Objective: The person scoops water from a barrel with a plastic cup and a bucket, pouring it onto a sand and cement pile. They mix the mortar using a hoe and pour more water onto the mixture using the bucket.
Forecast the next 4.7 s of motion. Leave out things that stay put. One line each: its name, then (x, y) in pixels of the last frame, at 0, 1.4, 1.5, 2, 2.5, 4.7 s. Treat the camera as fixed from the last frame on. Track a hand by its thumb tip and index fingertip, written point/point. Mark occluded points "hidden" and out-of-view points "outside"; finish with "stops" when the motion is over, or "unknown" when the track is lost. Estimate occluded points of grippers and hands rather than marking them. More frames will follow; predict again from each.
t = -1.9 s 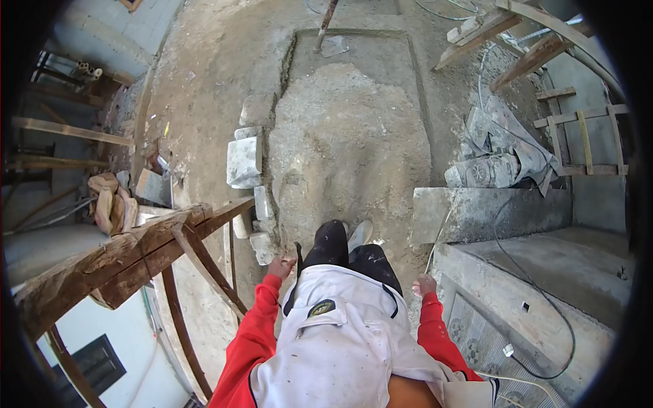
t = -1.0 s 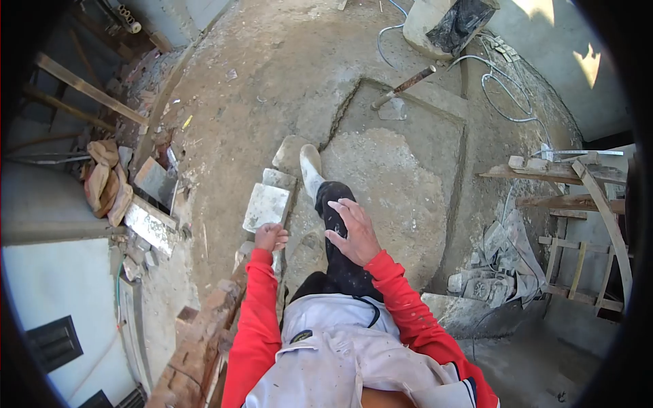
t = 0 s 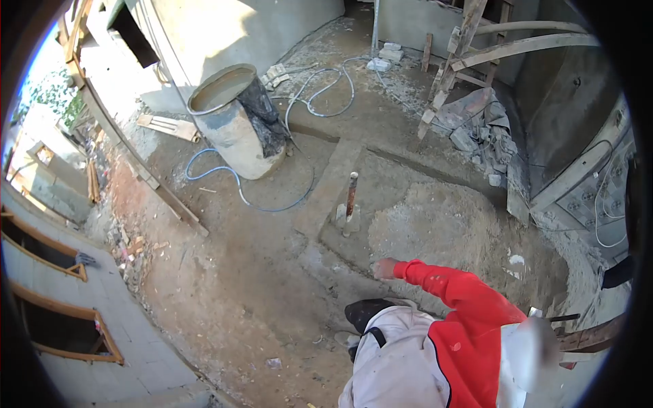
left hand: (332, 394)/(332, 396) (216, 302)/(215, 306) (210, 302)/(210, 306) (167, 246)/(167, 246) (208, 183)/(210, 179) (207, 105)/(202, 101)
right hand: (378, 276)/(380, 272) (235, 241)/(240, 239) (222, 235)/(228, 234) (289, 267)/(294, 270) (253, 188)/(256, 191) (203, 193)/(202, 202)

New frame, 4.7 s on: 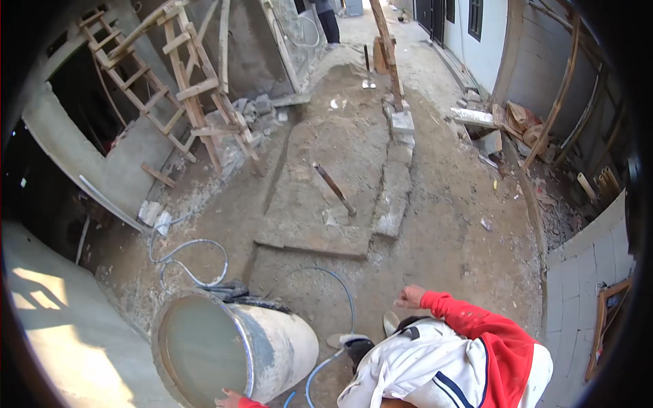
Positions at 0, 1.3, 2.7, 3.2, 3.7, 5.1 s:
clear plastic cup: (486, 223) (486, 223) (486, 223) (486, 223) (504, 179) (388, 232)

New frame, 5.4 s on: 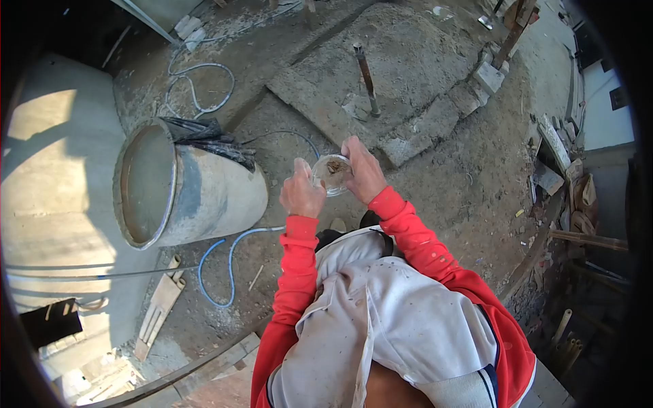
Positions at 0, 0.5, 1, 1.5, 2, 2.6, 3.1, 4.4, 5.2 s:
clear plastic cup: (332, 173) (239, 187) (151, 208) (142, 208) (170, 202) (173, 188) (145, 118) (181, 31) (170, 184)
left hand: (315, 180)/(303, 174) (244, 199)/(227, 181) (158, 220)/(139, 204) (142, 222)/(136, 215) (141, 217)/(134, 221) (144, 220)/(139, 221) (147, 218)/(145, 222) (147, 218)/(145, 226) (139, 221)/(138, 224)
right hand: (346, 170)/(348, 149) (253, 186)/(253, 181) (155, 209)/(157, 209) (145, 200)/(149, 201) (168, 197)/(173, 193) (175, 186)/(174, 184) (155, 115)/(149, 111) (194, 14)/(195, 16) (171, 191)/(174, 187)

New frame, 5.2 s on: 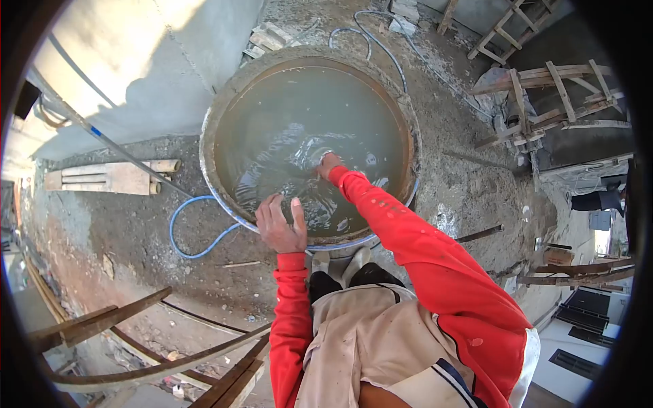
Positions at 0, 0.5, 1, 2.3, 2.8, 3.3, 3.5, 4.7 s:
clear plastic cup: (319, 158) (401, 121) (510, 172) hidden (329, 125) (505, 161) (511, 173) (340, 182)
left hand: (294, 198)/(282, 194) (297, 198)/(283, 196) (290, 193)/(266, 196) (294, 196)/(278, 196) (291, 195)/(279, 198) (297, 192)/(273, 196) (294, 192)/(263, 196) (289, 197)/(278, 198)
right hand: (313, 167)/(319, 166) (402, 137)/(401, 127) (519, 174)/(516, 172) (325, 161)/(325, 160) (344, 139)/(339, 136) (513, 166)/(509, 163) (521, 179)/(517, 175) (325, 174)/(331, 171)

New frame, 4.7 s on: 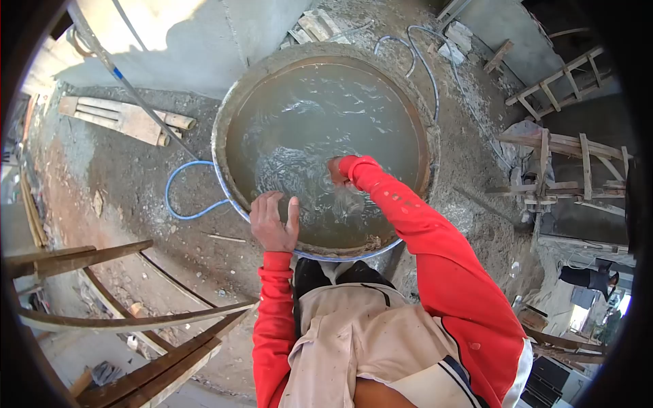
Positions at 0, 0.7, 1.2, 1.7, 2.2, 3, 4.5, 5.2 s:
clear plastic cup: (346, 192) (437, 145) (512, 222) (441, 214) (326, 201) (466, 168) (538, 279) hidden
left hand: (292, 197)/(280, 194) (298, 197)/(285, 196) (289, 190)/(270, 190) (296, 194)/(276, 192) (295, 197)/(284, 195) (403, 178)/(392, 167) (518, 231)/(521, 222) (447, 125)/(440, 100)
right hand: (334, 179)/(340, 177) (441, 162)/(439, 152) (522, 230)/(518, 226) (561, 242)/(560, 238) (332, 186)/(334, 186) (463, 190)/(464, 178) (539, 286)/(538, 285) (489, 107)/(493, 99)

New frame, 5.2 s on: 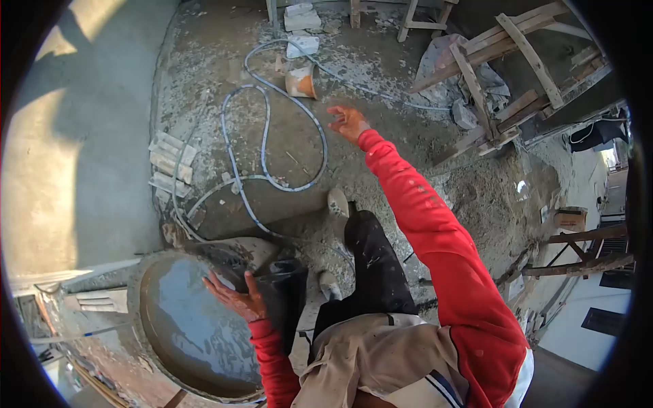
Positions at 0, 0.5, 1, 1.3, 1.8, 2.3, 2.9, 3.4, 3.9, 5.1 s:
orange and white bucket with wire handle: (301, 83) (292, 97) (280, 118) (266, 199) (357, 301) (284, 377) (190, 345) (218, 322) (226, 379) (419, 290)

